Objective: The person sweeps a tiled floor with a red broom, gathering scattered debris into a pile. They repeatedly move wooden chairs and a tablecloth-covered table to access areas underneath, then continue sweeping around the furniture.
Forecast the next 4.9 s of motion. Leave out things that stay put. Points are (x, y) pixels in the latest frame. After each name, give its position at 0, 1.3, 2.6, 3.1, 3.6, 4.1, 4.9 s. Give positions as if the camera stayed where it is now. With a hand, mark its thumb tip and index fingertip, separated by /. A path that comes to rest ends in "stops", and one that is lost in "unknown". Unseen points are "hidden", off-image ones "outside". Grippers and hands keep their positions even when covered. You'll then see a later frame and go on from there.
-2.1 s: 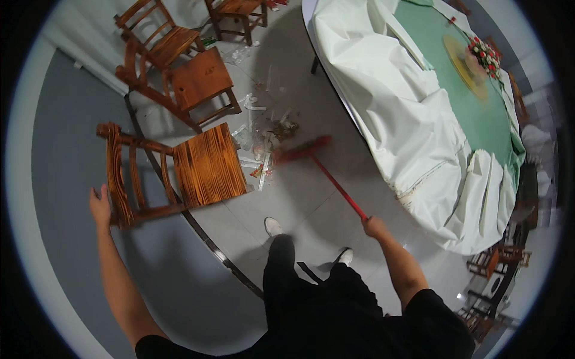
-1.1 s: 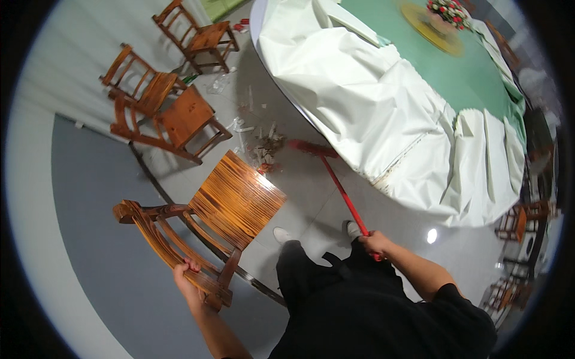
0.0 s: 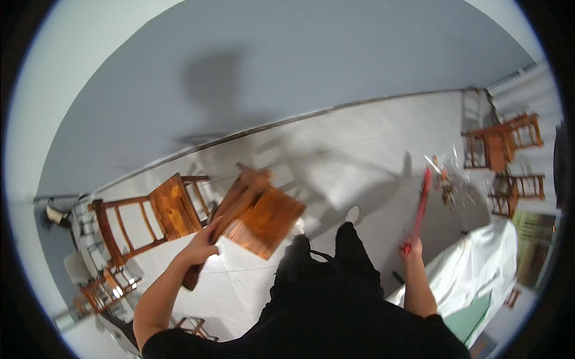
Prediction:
red broom: (421, 206) (429, 180) (429, 174) (483, 195) (463, 208) (482, 211) (476, 200)
left hand: (219, 252)/(221, 218) (330, 158)/(313, 148) (356, 106)/(347, 100) (353, 108)/(350, 108) (399, 121)/(396, 119) (427, 110)/(422, 107) (514, 96)/(509, 101)
right hand: (411, 233)/(412, 235) (403, 190)/(396, 195) (406, 170)/(398, 171) (473, 196)/(472, 197) (448, 217)/(442, 219) (473, 218)/(469, 219) (466, 199)/(463, 201)

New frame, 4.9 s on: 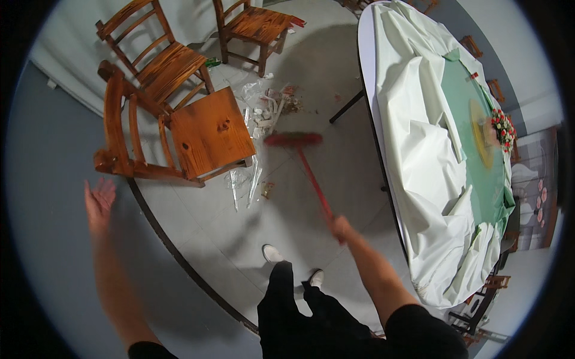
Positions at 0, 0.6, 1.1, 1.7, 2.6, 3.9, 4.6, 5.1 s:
red broom: (311, 175) (322, 170) (336, 217) (344, 179) (324, 302) (278, 308) (308, 323) (287, 271)
wooden chair with knotted seat: (189, 136) (189, 139) (191, 165) (241, 293) (348, 353) (373, 342) stops
left hand: (86, 180)/(103, 176) (113, 140)/(121, 140) (154, 192)/(151, 185) outside outside (416, 309)/(411, 314) (406, 314)/(403, 312) (422, 305)/(421, 305)
right hand: (327, 222)/(331, 231) (336, 217)/(339, 227) (355, 276)/(355, 283) (358, 225)/(360, 228) (363, 288)/(364, 289) (290, 276)/(290, 267) (335, 289)/(334, 282) (306, 231)/(307, 215)

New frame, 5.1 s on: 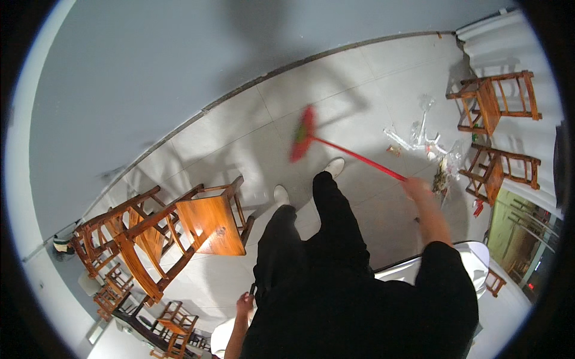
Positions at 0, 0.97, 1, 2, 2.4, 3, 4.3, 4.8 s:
red broom: (349, 153) (318, 178) (317, 177) (242, 254) (273, 241) (233, 241) (320, 121) (325, 204)
wooden chair with knotted seat: (196, 229) (177, 219) (174, 218) (162, 188) (167, 187) stops
left hand: (253, 294)/(246, 291) (125, 226)/(131, 229) (123, 222)/(129, 226) (94, 162)/(100, 166) (86, 156)/(91, 157) (89, 161)/(92, 170) (121, 167)/(119, 171) (191, 171)/(185, 175)
right hand: (401, 182)/(409, 185) (346, 230)/(347, 244) (344, 229)/(345, 243) (206, 294)/(204, 297) (228, 270)/(229, 273) (204, 285)/(201, 288) (288, 141)/(278, 147) (286, 244)/(280, 248)

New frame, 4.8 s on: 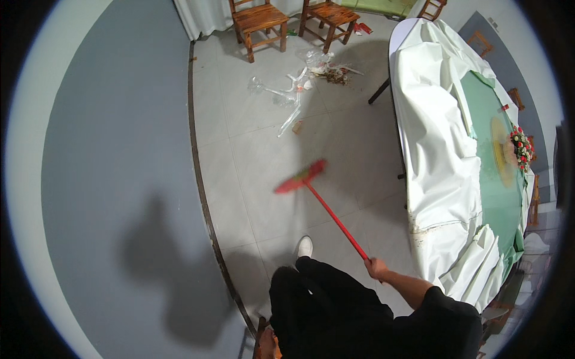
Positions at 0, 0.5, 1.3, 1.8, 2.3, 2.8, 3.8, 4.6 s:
red broom: (332, 215) (307, 121) (331, 94) (356, 94) (352, 92) (316, 102) (331, 51) (286, 80)
left hand: (271, 330)/(275, 334) (199, 272)/(195, 275) (182, 213)/(185, 218) (226, 226)/(228, 233) (261, 222)/(265, 228) (290, 262)/(297, 262) (279, 238)/(286, 238) (280, 233)/(286, 236)
right hand: (364, 259)/(368, 264) (316, 157)/(319, 164) (341, 127)/(342, 140) (364, 117)/(365, 128) (362, 115)/(363, 120) (376, 107)/(385, 109) (369, 39)/(377, 39) (327, 74)/(336, 75)

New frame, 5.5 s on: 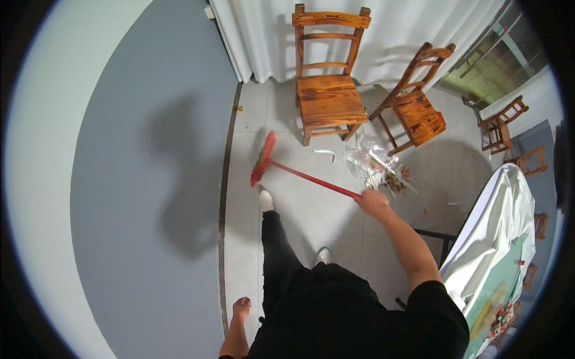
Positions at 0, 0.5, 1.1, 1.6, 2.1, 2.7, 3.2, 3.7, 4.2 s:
red broom: (305, 176) (262, 113) (269, 90) (268, 103) (268, 128) (350, 190) (360, 226) (357, 221) (360, 225)
left hand: (248, 301)/(251, 304) (217, 273)/(221, 275) (213, 272)/(218, 275) (204, 258)/(207, 262) (207, 244)/(210, 247) (198, 254)/(199, 257) (206, 225)/(205, 229) (223, 181)/(223, 180) (322, 101)/(318, 105)
right hand: (356, 198)/(364, 200) (296, 106)/(304, 106) (297, 80)/(308, 79) (293, 123)/(300, 129) (299, 153)/(309, 161) (379, 222)/(384, 228) (343, 281)/(338, 291) (335, 258)/(330, 266) (333, 261)/(325, 270)

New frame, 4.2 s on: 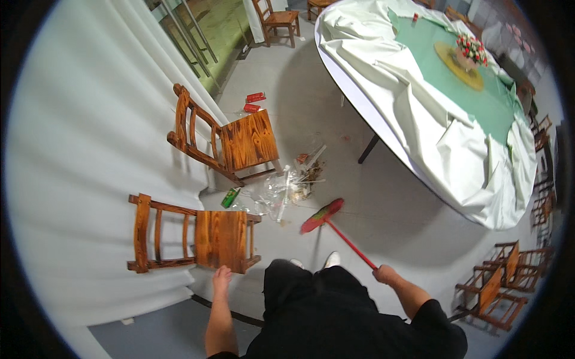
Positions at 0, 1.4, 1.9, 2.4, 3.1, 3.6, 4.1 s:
red broom: (346, 240) (323, 294) (338, 302) (383, 333) (385, 341) (374, 338) (366, 346)
wooden chair with dark grain: (237, 142) (260, 134) (330, 176) (420, 260) (450, 274) (455, 277) (456, 301)
left hand: (222, 265)/(226, 266) (232, 86)/(234, 92) (328, 125)/(323, 126) (458, 232)/(452, 232) (489, 241)/(482, 242) (492, 249)/(484, 250) (466, 318)/(463, 315)
right hand: (373, 272)/(379, 277) (301, 342)/(304, 344) (324, 341)/(320, 348) outside outside outside outside

